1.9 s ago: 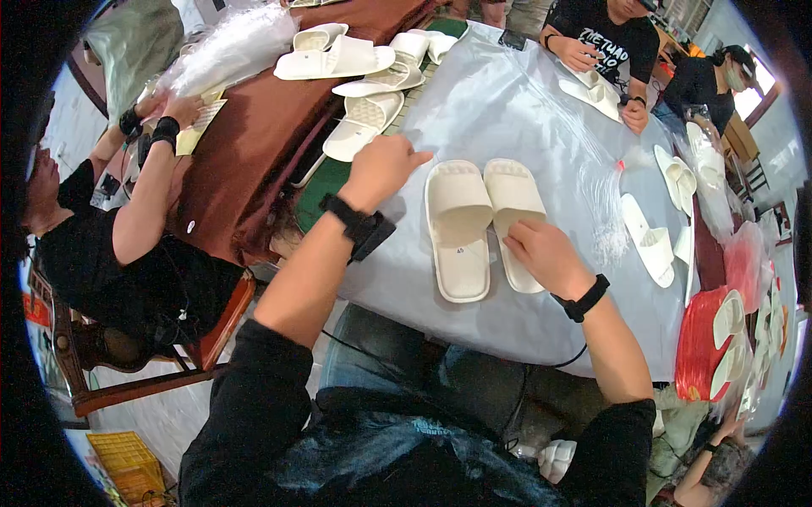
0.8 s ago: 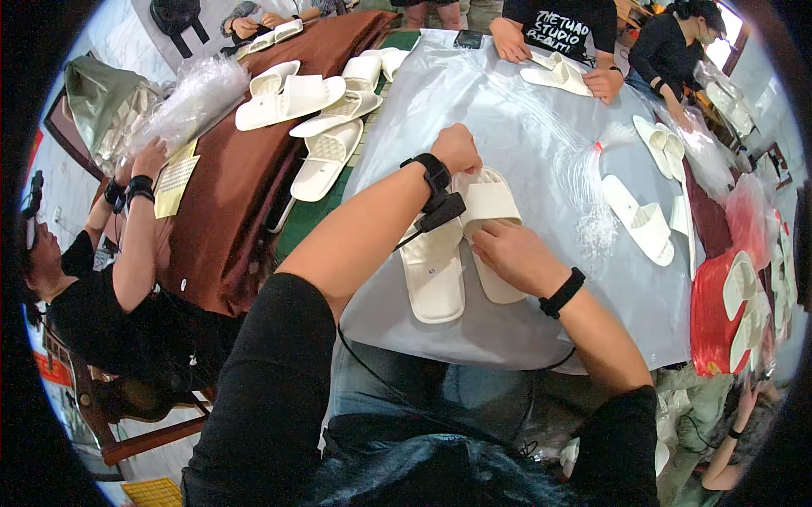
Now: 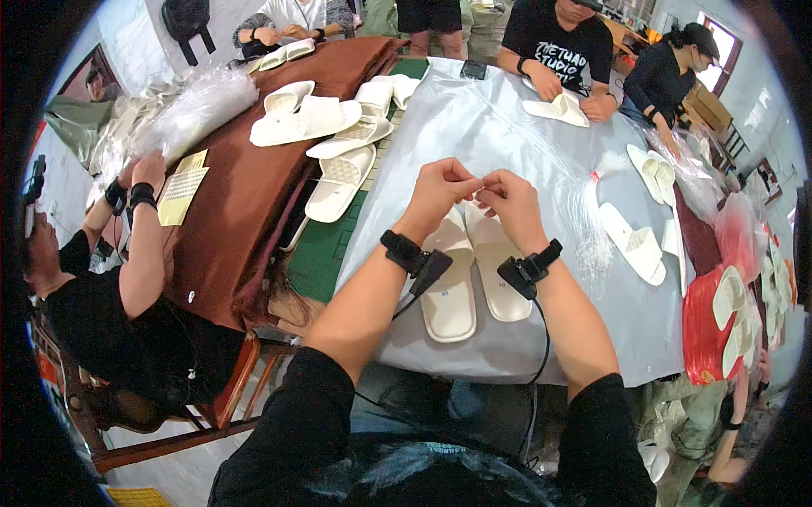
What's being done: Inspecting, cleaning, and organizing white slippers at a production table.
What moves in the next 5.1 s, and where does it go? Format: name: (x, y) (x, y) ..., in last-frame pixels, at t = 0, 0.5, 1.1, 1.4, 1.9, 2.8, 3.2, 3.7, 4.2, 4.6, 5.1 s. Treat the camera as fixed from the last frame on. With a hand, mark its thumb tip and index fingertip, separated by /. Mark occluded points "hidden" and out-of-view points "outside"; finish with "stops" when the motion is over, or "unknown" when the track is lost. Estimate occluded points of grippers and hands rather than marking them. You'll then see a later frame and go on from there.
bundle of clear plastic bags: (193, 114) (193, 114) (193, 114) (193, 114) (193, 114) (193, 114) (193, 114) (193, 114) (295, 147) (304, 132) (411, 68)
left hand: (480, 182)/(472, 185) (476, 187)/(472, 192) (480, 196)/(482, 199) (482, 199)/(484, 203) (482, 202)/(483, 204) (480, 216)/(480, 207) (486, 201)/(484, 208) (487, 201)/(491, 197) (500, 191)/(508, 197) (478, 193)/(478, 194) (467, 197)/(467, 200)
right hand: (482, 195)/(482, 187) (500, 185)/(500, 186) (506, 186)/(498, 196) (501, 188)/(493, 196) (495, 191)/(488, 198) (497, 196)/(497, 209) (490, 196)/(492, 212) (495, 184)/(515, 146) (309, 179)/(265, 168) (284, 181)/(286, 165) (403, 88)/(415, 83)

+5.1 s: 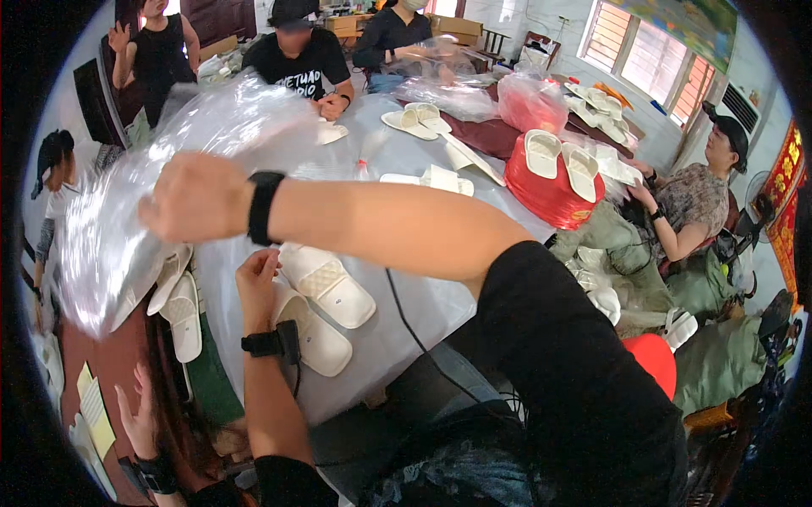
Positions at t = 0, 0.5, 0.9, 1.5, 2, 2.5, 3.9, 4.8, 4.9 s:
bundle of clear plastic bags: (171, 190) (425, 51) (518, 64) (579, 106) (605, 119) (610, 124) (598, 127) hidden hidden
left hand: (275, 257)/(278, 259) (272, 256)/(275, 255) (265, 260)/(268, 259) (265, 263)/(267, 262) (266, 261)/(268, 261) (267, 263)/(269, 263) (275, 255)/(277, 254) (291, 255)/(292, 255) (291, 255)/(291, 255)
right hand: (169, 215)/(173, 205) (485, 38)/(499, 19) (560, 92)/(562, 87) (591, 135)/(586, 129) (602, 147)/(596, 141) (602, 149)/(596, 144) (544, 105)/(531, 111) (293, 245)/(300, 247) (293, 243)/(300, 247)

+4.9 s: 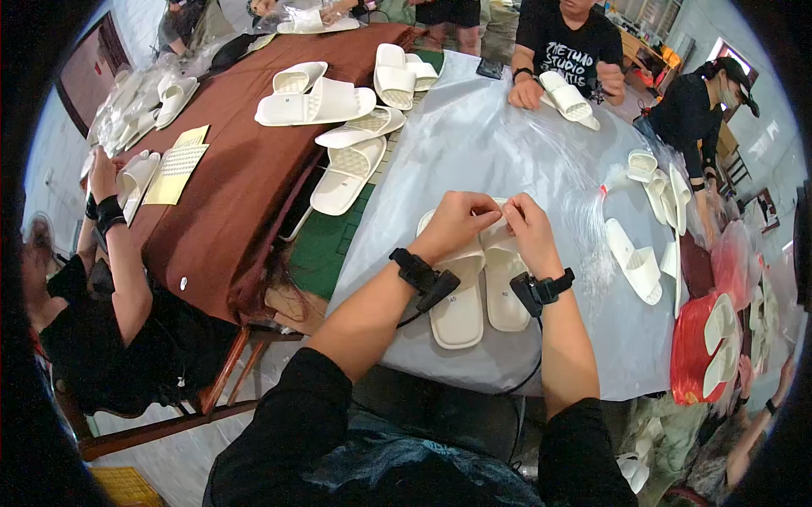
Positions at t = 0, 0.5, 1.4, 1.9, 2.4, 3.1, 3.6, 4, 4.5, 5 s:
white slipper (left foot): (457, 289) (457, 289) (511, 265) (717, 288) hidden hidden hidden hidden hidden hidden
white slipper (right foot): (506, 271) (508, 269) (566, 250) (739, 291) hidden hidden hidden hidden hidden hidden
white slipper (right foot, size 38): (316, 104) (316, 104) (316, 104) (316, 104) (316, 104) (316, 78) (498, 281) (507, 297) (507, 297) (508, 281)
white slipper (left foot, size 38): (299, 77) (299, 77) (299, 77) (299, 77) (299, 77) (337, 55) (446, 215) (448, 217) (423, 262) (453, 260)
left hand: (498, 216)/(495, 214) (498, 214)/(496, 212) (441, 167)/(441, 164) (431, 190)/(431, 191) (422, 166)/(422, 157) (335, 75)/(338, 63) (506, 292)/(520, 266) (444, 215)/(469, 183) (425, 256)/(427, 212) (462, 265)/(457, 219)
right hand: (507, 207)/(508, 214) (510, 236)/(517, 226) (520, 267)/(530, 245) (731, 277)/(739, 271) (743, 296)/(742, 300) (630, 270)/(625, 248) (535, 260)/(545, 221) (538, 297)/(542, 256) (526, 290)/(529, 250) (525, 257)/(525, 224)

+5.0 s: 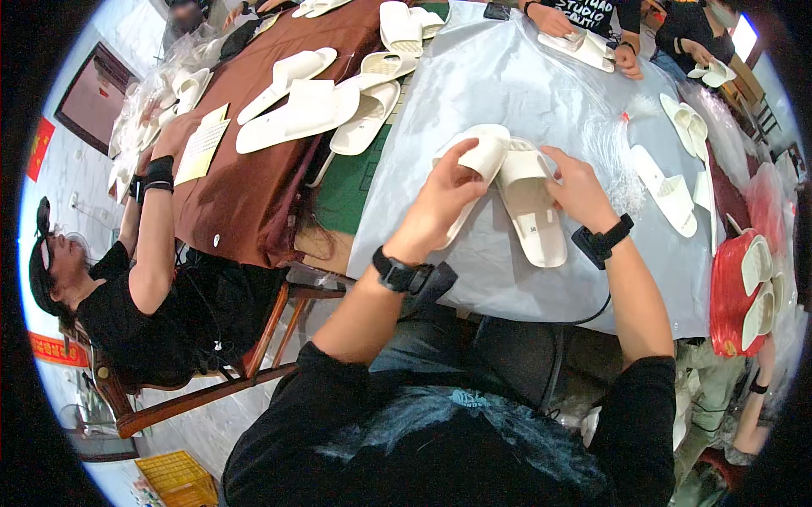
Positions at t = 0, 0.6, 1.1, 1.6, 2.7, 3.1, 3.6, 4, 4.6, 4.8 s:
white slipper (right foot, size 38): (532, 203) (522, 208) (527, 207) (512, 185) stops
thin plastic loop fastener: hidden hidden hidden hidden (613, 158) (602, 146) (588, 146) (548, 176) (424, 262) (423, 267)
left hand: (480, 185)/(472, 143) (459, 221)/(463, 175) (463, 204)/(469, 173) (513, 194)/(533, 161) (500, 160)/(512, 112) (602, 152)/(590, 146) (580, 147)/(582, 155) (569, 166)/(564, 180) (402, 264)/(413, 279) (395, 270)/(407, 282)
right hand: (548, 180)/(545, 147) (546, 211)/(544, 180) (553, 195)/(553, 174) (593, 160)/(594, 156) (608, 164)/(613, 159) (612, 151)/(613, 144) (605, 149)/(604, 134) (595, 167)/(590, 160) (583, 167)/(574, 146) (600, 162)/(593, 147)

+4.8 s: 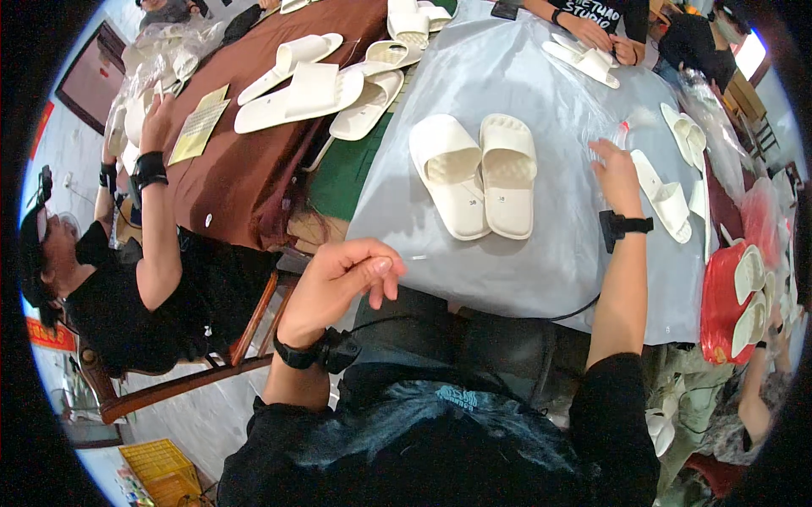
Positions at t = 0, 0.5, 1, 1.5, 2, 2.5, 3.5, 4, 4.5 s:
thin plastic loop fastener: (416, 257) (414, 257) (406, 265) (398, 256) (381, 238) (382, 244) (385, 191) (421, 124) (451, 110)
left hand: (387, 260)/(400, 273) (393, 255)/(404, 266) (387, 263)/(399, 269) (381, 257)/(391, 263) (371, 244)/(379, 234) (376, 249)/(384, 240) (379, 197)/(385, 192) (420, 128)/(401, 139) (446, 106)/(444, 105)
right hand: (596, 163)/(589, 147) (486, 276)/(481, 261) (509, 289)/(507, 276) (502, 290)/(503, 284) (522, 274)/(525, 271) (529, 264)/(531, 262) (509, 200)/(518, 199) (485, 183)/(489, 179) (489, 189)/(489, 183)

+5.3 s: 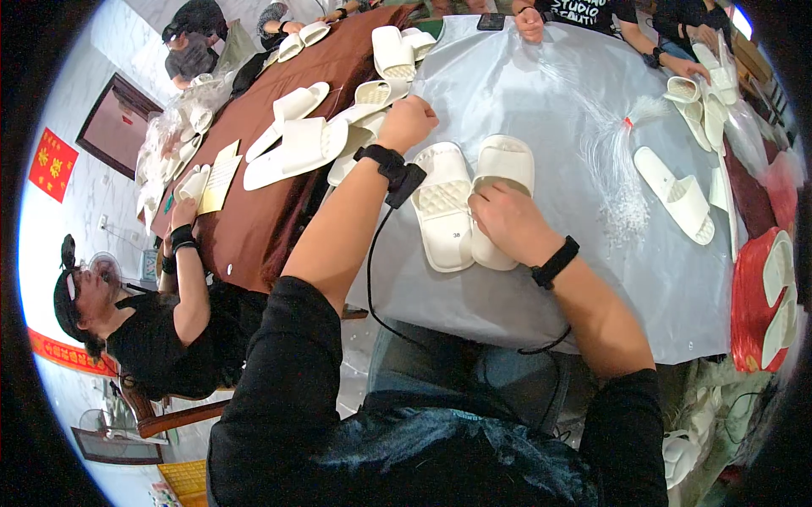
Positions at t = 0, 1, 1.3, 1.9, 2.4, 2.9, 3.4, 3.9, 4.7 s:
white slipper (right foot, size 38): (501, 199) (502, 201) (503, 201) (505, 199) (507, 202) (509, 208) (510, 203) (509, 207) (510, 220)
white slipper (left foot, size 38): (443, 205) (442, 207) (444, 203) (453, 218) stops
left hand: (435, 122)/(429, 119) (424, 154)/(408, 170) (423, 153)/(417, 161) (490, 118)/(486, 121) (524, 135)/(512, 132) (538, 158)/(526, 146) (538, 139)/(524, 134) (543, 161)/(528, 149) (532, 159)/(522, 150)
right hand: (482, 215)/(481, 209) (487, 209)/(487, 204) (487, 210)/(487, 206) (486, 208)/(485, 202) (485, 205)/(482, 199) (485, 207)/(487, 200) (486, 208)/(488, 200) (487, 206)/(488, 198) (506, 203)/(509, 205)

